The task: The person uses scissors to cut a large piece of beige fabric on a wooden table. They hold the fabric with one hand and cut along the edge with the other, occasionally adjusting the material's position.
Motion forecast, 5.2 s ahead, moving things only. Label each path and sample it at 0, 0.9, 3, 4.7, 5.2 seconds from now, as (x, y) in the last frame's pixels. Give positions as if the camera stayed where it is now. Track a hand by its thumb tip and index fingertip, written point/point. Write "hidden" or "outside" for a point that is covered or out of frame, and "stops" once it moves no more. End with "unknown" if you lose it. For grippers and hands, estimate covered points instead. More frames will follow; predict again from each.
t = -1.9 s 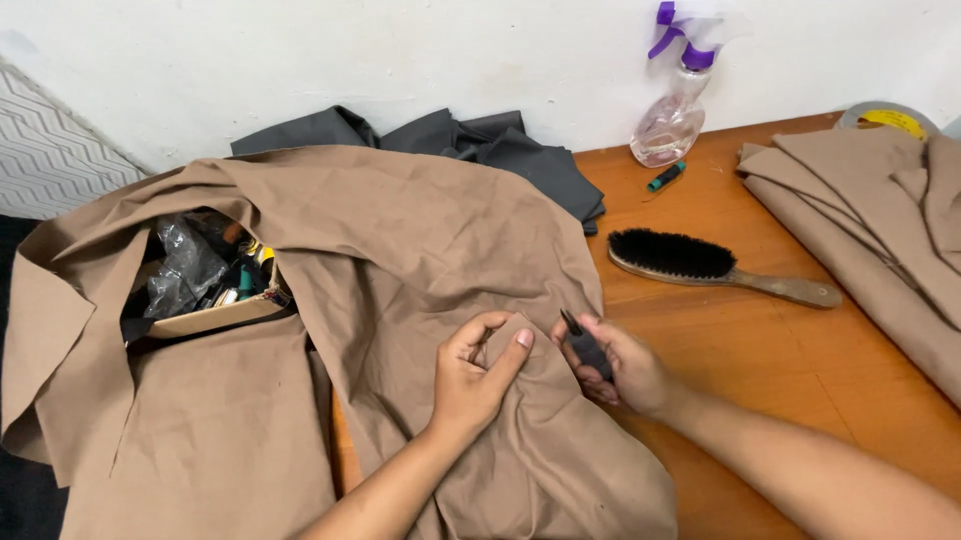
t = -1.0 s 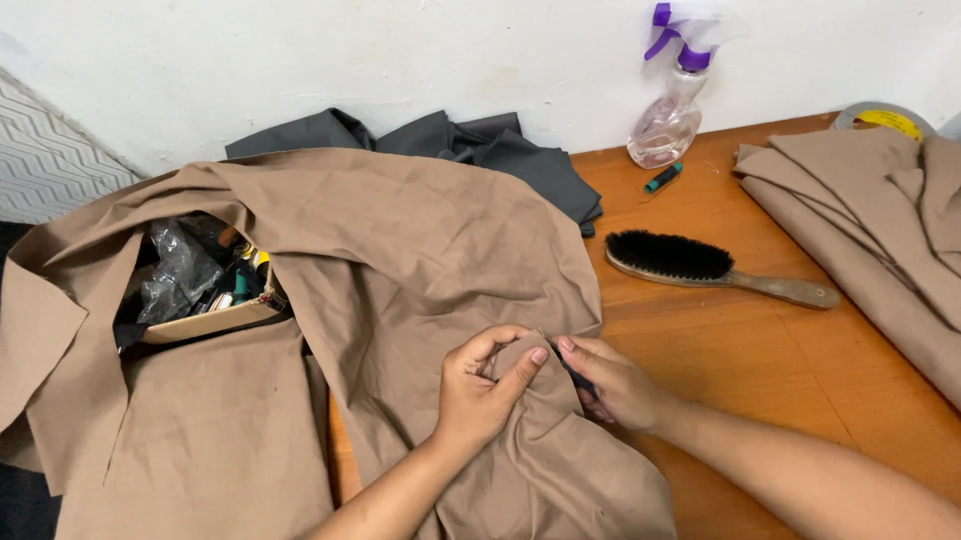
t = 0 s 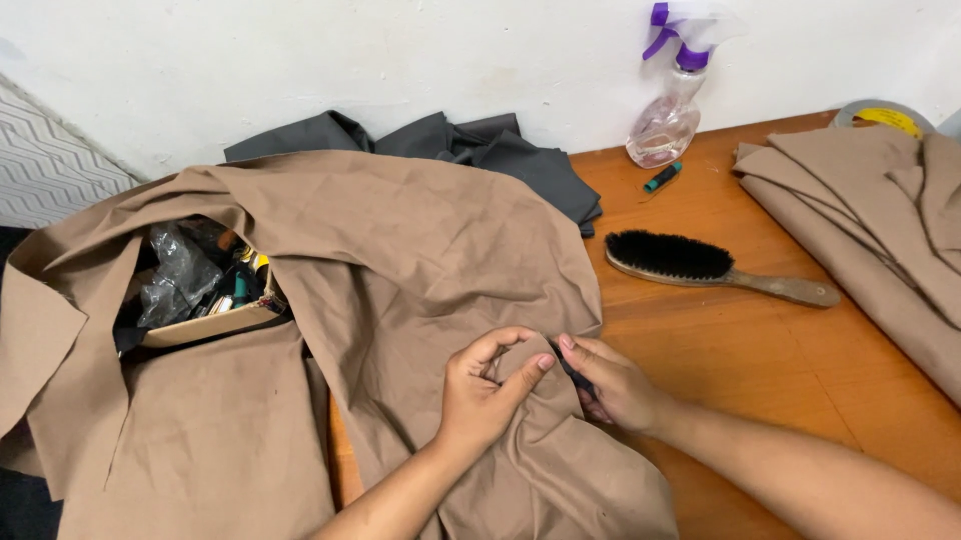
large beige fabric piece: (435, 299) (435, 299) (474, 536) (519, 481) (455, 478)
small black thread scissors: (574, 372) (575, 359) outside hidden (640, 524)
left hand: (547, 361)/(534, 337) (543, 353)/(528, 333) outside/(311, 512) outside outside
right hand: (561, 336)/(563, 382) (570, 329)/(551, 353) outside outside (600, 539)/(612, 491)

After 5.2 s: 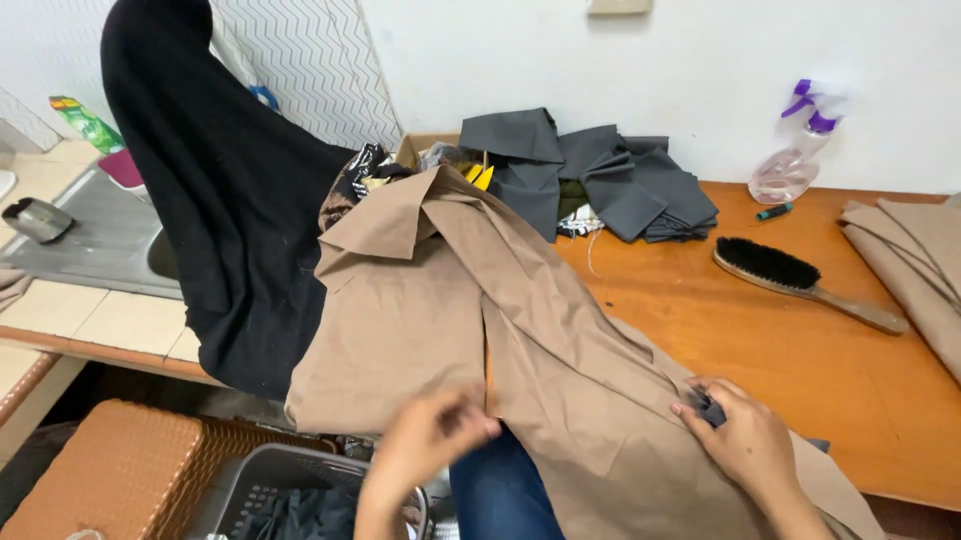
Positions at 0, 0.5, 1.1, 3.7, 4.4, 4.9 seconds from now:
large beige fabric piece: (578, 353) (582, 342) (559, 395) (619, 370) (574, 405) (577, 388)
small black thread scissors: (707, 408) (745, 414) (866, 482) hidden outside outside
left hand: (500, 434)/(499, 401) (372, 240)/(385, 200) (339, 279)/(339, 301) (662, 401)/(624, 331) (599, 369)/(586, 305) (560, 494)/(567, 512)
right hand: (677, 407)/(689, 389) (732, 404)/(734, 404) (832, 481)/(850, 501) outside outside outside/(705, 526)

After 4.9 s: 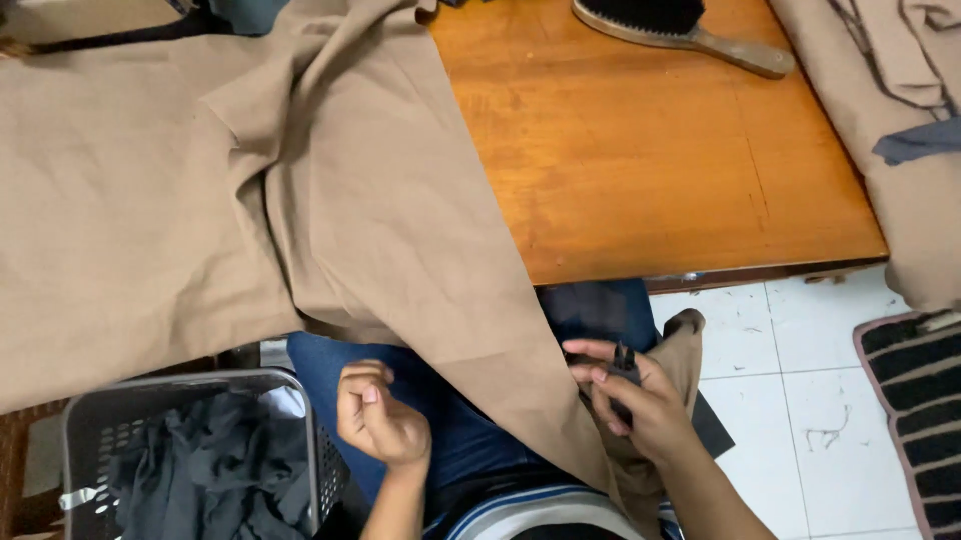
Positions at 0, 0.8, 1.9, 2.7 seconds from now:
large beige fabric piece: (405, 233) (414, 283) (424, 290) (435, 294)
small black thread scissors: (623, 376) (610, 397) (608, 414) (613, 435)
left hand: (386, 381)/(404, 392) (351, 388)/(351, 378) (498, 449)/(498, 399) (530, 420)/(512, 378)
right hand: (593, 371)/(569, 347) (569, 426)/(556, 387) (574, 422)/(574, 391) (576, 440)/(580, 443)

